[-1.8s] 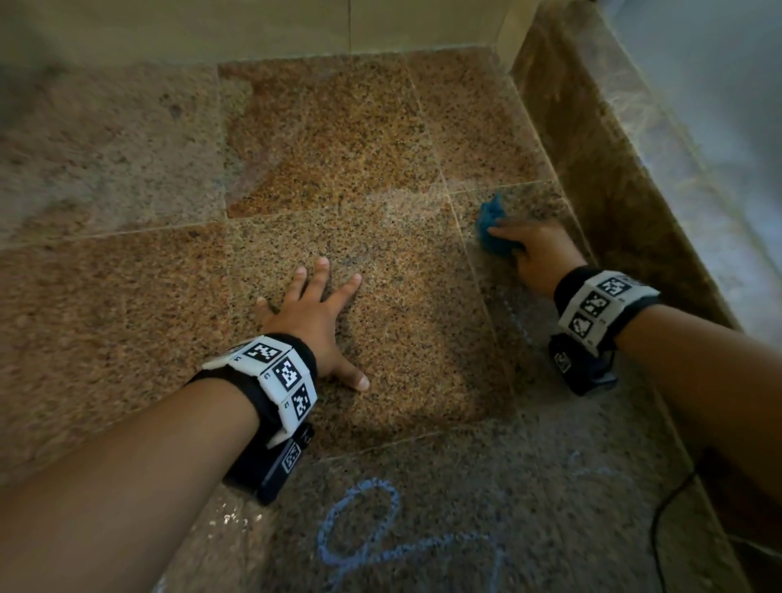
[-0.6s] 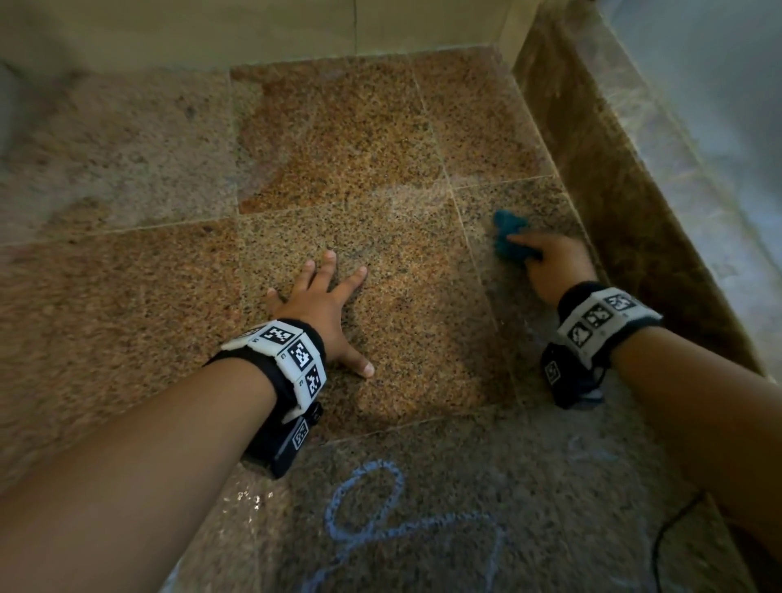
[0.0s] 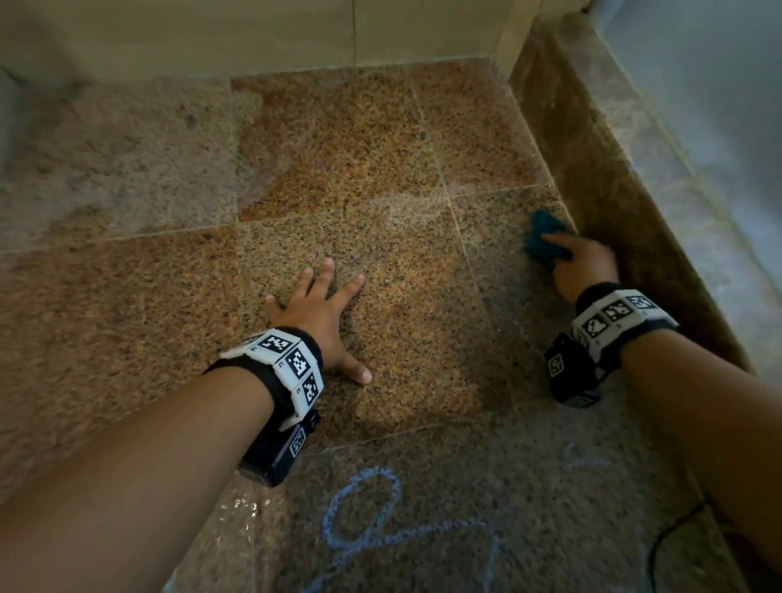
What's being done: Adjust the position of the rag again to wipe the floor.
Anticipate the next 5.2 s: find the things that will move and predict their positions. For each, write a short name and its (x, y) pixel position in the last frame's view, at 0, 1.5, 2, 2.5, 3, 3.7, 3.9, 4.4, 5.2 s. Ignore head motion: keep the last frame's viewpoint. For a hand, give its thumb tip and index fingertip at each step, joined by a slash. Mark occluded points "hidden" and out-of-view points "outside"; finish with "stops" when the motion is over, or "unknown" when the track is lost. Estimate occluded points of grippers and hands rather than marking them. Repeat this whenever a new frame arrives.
blue rag: (544, 238) (491, 255) (475, 282) (470, 291) (478, 286) (511, 290) (529, 280) (529, 302) (551, 307)
left hand: (369, 381)/(360, 275) (370, 382)/(359, 274) (370, 381)/(360, 275) (370, 381)/(360, 275) (369, 382)/(359, 276) (368, 381)/(355, 279) (386, 365)/(359, 275) (403, 382)/(383, 283) (402, 382)/(384, 283)
right hand: (563, 262)/(542, 238) (499, 278)/(494, 248) (471, 309)/(471, 279) (485, 318)/(466, 293) (494, 313)/(475, 289) (538, 307)/(517, 288) (544, 302)/(529, 279) (546, 323)/(531, 298) (572, 328)/(554, 305)

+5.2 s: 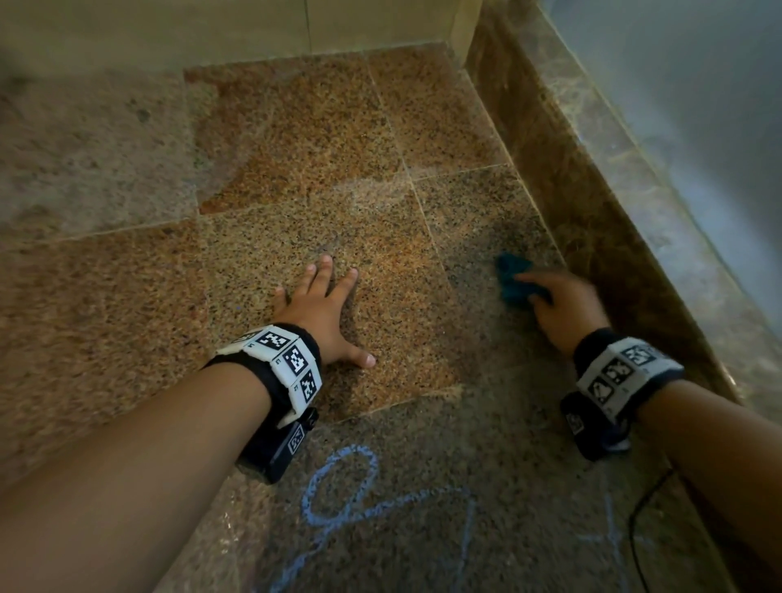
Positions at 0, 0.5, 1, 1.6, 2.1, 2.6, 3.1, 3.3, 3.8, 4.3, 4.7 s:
blue rag: (514, 280) (538, 291) (546, 279) (517, 226) (502, 244) (495, 188) (513, 254) (506, 286) (510, 282) (556, 305) (480, 315)
right hand: (535, 299)/(517, 278) (555, 312)/(542, 288) (554, 302)/(552, 270) (525, 247)/(528, 219) (520, 260)/(515, 229) (504, 201)/(511, 187) (517, 271)/(525, 249) (515, 304)/(517, 275) (522, 309)/(503, 265) (570, 336)/(554, 293) (482, 350)/(464, 305)

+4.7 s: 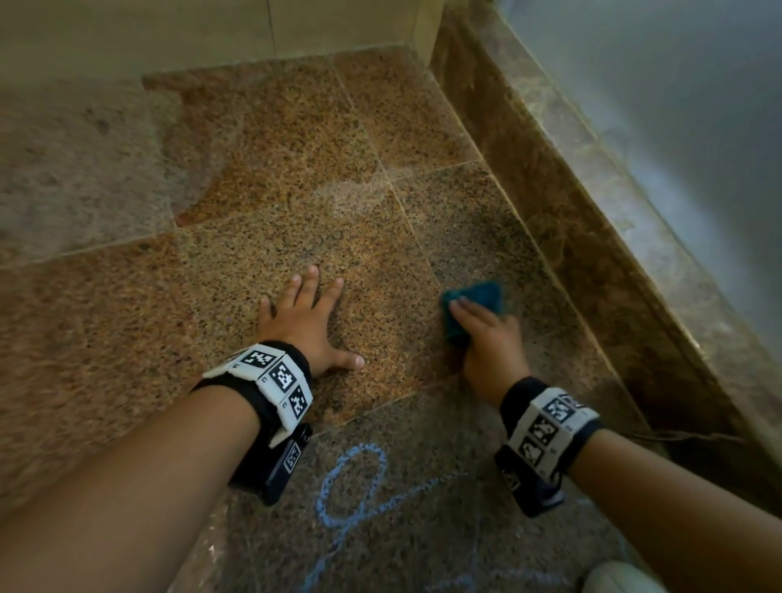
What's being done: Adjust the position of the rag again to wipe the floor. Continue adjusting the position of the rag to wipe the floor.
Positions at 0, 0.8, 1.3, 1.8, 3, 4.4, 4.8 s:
blue rag: (469, 307) (442, 293) (288, 364) (157, 331) (189, 313) (173, 328) (202, 317)
left hand: (364, 363)/(338, 276) (296, 388)/(278, 293) (223, 334)/(218, 275) (145, 325)/(150, 308) (176, 402)/(184, 379) (146, 294)/(166, 291) (169, 296)/(169, 264)
right hand: (474, 340)/(453, 298) (455, 317)/(440, 291) (307, 375)/(281, 350) (188, 319)/(173, 308) (240, 258)/(207, 260) (181, 314)/(187, 298) (207, 303)/(213, 284)

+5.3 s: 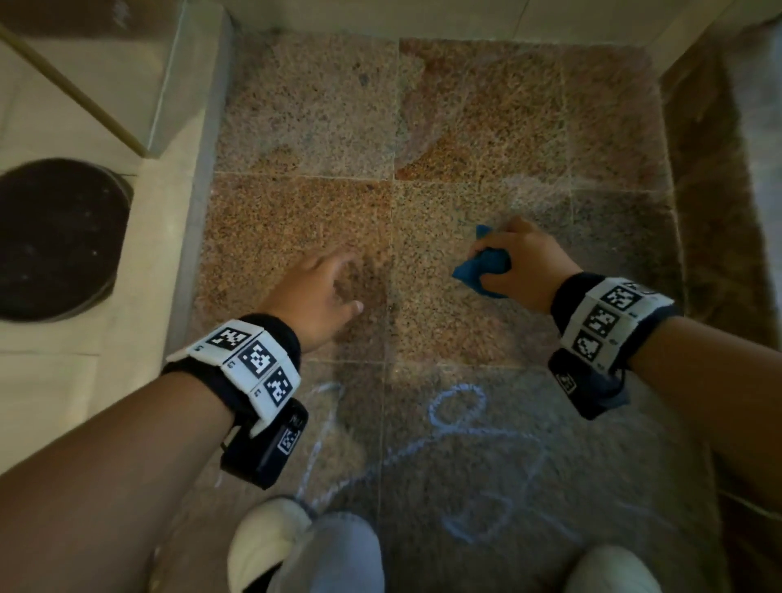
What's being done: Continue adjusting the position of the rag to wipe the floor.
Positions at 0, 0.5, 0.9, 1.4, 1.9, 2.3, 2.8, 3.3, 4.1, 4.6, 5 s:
blue rag: (481, 267) (624, 298) outside hidden outside (323, 553) (278, 370) (275, 373) (230, 392) (233, 391) (234, 418)
left hand: (362, 297)/(355, 247) (337, 248)/(303, 145) unknown
right hand: (477, 275)/(470, 253) (635, 343)/(627, 265) unknown

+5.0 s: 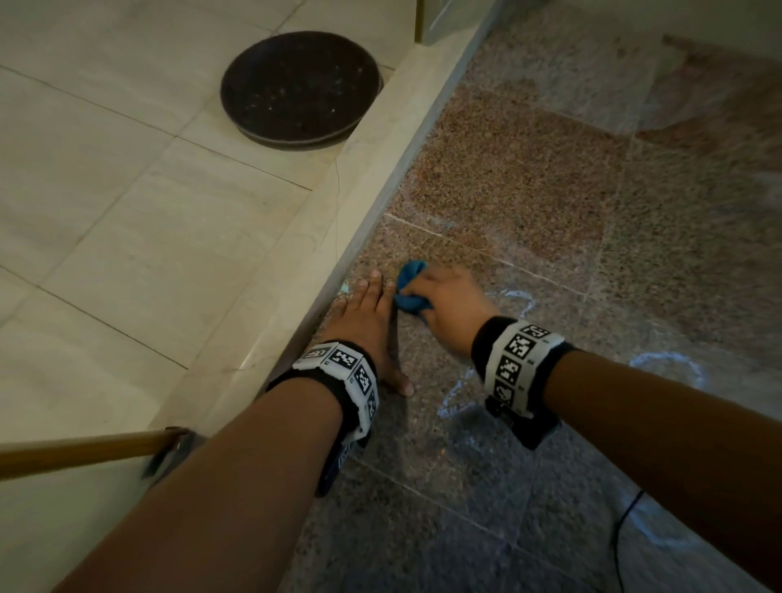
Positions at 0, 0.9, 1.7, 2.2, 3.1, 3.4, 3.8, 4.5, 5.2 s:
blue rag: (411, 287) (434, 270) (411, 306) (350, 270) (338, 314) (344, 299) (361, 278) (333, 332) (350, 307)
left hand: (412, 390)/(389, 278) (390, 412)/(365, 303) (352, 353)/(316, 257) (295, 321)/(289, 266) stops
right hand: (428, 303)/(404, 284) (443, 288)/(430, 275) (425, 313)/(409, 294) (357, 279)/(351, 263) (338, 325)/(330, 305) (339, 287)/(346, 276) (378, 268)/(364, 250) (337, 326)/(324, 305) (355, 297)/(339, 282)

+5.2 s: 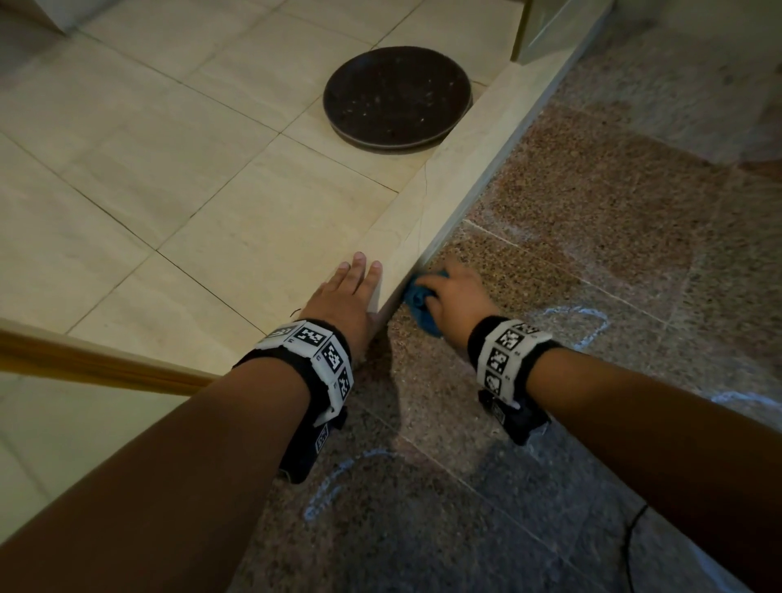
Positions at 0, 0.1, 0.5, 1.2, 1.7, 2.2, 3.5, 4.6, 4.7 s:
blue rag: (423, 303) (427, 296) (448, 286) (475, 254) (465, 229) (461, 235) (471, 264) (416, 335) (410, 349)
right hand: (430, 294)/(415, 278) (437, 292)/(425, 273) (459, 287)/(441, 269) (491, 267)/(481, 236) (468, 245)/(467, 221) (456, 252)/(457, 233) (481, 282)/(477, 261) (433, 352)/(409, 331) (427, 362)/(398, 341)

